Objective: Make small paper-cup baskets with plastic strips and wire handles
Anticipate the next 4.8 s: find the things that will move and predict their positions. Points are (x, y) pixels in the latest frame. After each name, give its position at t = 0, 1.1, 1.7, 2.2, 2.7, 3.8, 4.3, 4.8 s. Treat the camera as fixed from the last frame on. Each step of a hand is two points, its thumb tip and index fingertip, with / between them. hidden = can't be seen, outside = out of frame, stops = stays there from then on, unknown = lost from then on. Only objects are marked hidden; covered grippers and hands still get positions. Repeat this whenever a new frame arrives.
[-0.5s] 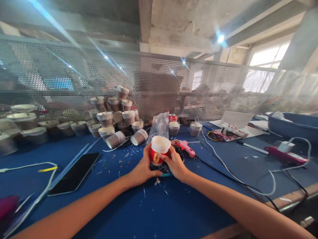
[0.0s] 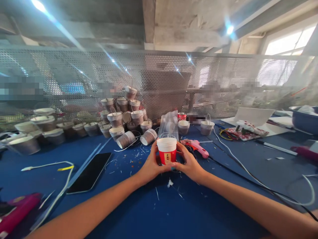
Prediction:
red and white paper cup: (167, 145) (171, 157) (152, 141) (150, 145) (151, 144) (155, 147) stops
red and white paper cup stack: (167, 155) (178, 160) (210, 128) (218, 135) hidden (217, 141) stops
pink glue gun: (196, 147) (196, 147) (196, 147) (196, 147) (196, 147) (194, 138) (198, 142) (198, 142)
left hand: (173, 166)/(161, 138) (168, 168)/(173, 170) (143, 141)/(146, 142) (141, 140)/(145, 138) (146, 141)/(144, 141) (151, 143)/(152, 140) stops
right hand: (170, 165)/(171, 143) (173, 170)/(171, 145) (199, 131)/(215, 118) (208, 137)/(225, 129) (196, 136)/(207, 129) (194, 139)/(201, 136) (174, 156)/(185, 145) (172, 158)/(185, 140)

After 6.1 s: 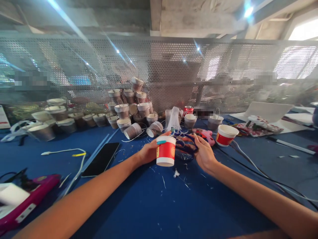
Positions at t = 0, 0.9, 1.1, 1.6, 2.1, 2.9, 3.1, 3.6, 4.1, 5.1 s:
red and white paper cup: (166, 151) (154, 142) (157, 140) (161, 152) (158, 149) (159, 152) stops
blue-handled scissors: (185, 145) (186, 149) (193, 138) (185, 144) (176, 141) (178, 145) (178, 145) stops
left hand: (160, 144)/(170, 133) (147, 136)/(161, 130) (150, 135)/(162, 132) (158, 148)/(164, 139) (157, 148)/(161, 137) (164, 156)/(166, 142) (164, 156)/(166, 142) (164, 156)/(164, 142) (165, 157)/(165, 141) (166, 158)/(163, 142)
right hand: (195, 136)/(188, 136) (184, 153)/(183, 154) (189, 141)/(190, 142) (184, 151)/(189, 144) (175, 147)/(181, 140) (179, 149)/(184, 144) (180, 149)/(184, 144) (180, 149)/(184, 144) (182, 150)/(185, 145) (183, 150)/(186, 144)

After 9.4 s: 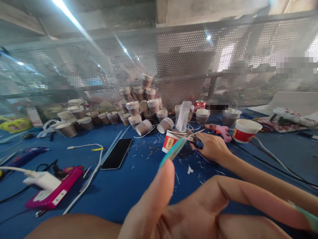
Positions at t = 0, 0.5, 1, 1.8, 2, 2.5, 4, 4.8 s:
right hand: (192, 144)/(195, 139) (192, 144)/(195, 140) (192, 142)/(197, 140) (196, 142)/(199, 138) (196, 142)/(200, 137) (196, 143)/(200, 138) (196, 142)/(200, 134) (197, 143)/(201, 138)

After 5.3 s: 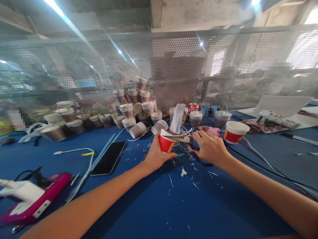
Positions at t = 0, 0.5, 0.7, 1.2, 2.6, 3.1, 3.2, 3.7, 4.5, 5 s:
blue-handled scissors: (187, 139) (187, 140) (186, 141) (186, 143) (186, 143) (196, 133) (197, 133) (192, 137) (192, 137) (194, 135)
left hand: (178, 154)/(164, 131) (174, 149)/(166, 132) (175, 152)/(171, 139) (176, 152)/(170, 137) (176, 152)/(166, 134) (173, 149)/(164, 133) (172, 147)/(165, 134) (172, 146)/(166, 135) stops
right hand: (189, 144)/(194, 137) (191, 145)/(194, 139) (190, 146)/(193, 139) (190, 148)/(191, 140) (190, 148)/(192, 142) (196, 138)/(199, 137) (197, 137)/(200, 137) (193, 137)/(200, 134) (190, 143)/(195, 125) (194, 138)/(200, 130)

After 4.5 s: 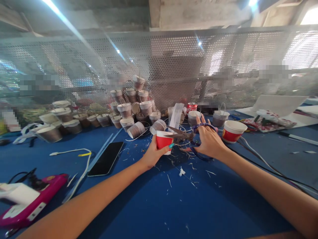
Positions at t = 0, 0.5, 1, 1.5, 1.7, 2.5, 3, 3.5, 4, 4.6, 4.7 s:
blue-handled scissors: (190, 137) (192, 134) (187, 137) (186, 138) (186, 138) (186, 137) (186, 139) (185, 140) stops
right hand: (188, 143)/(193, 125) (192, 138)/(198, 130) (187, 141)/(194, 133) (185, 142)/(194, 135) (184, 143)/(194, 136) (186, 142)/(196, 138) (186, 144)/(195, 138) (185, 145)/(195, 140) stops

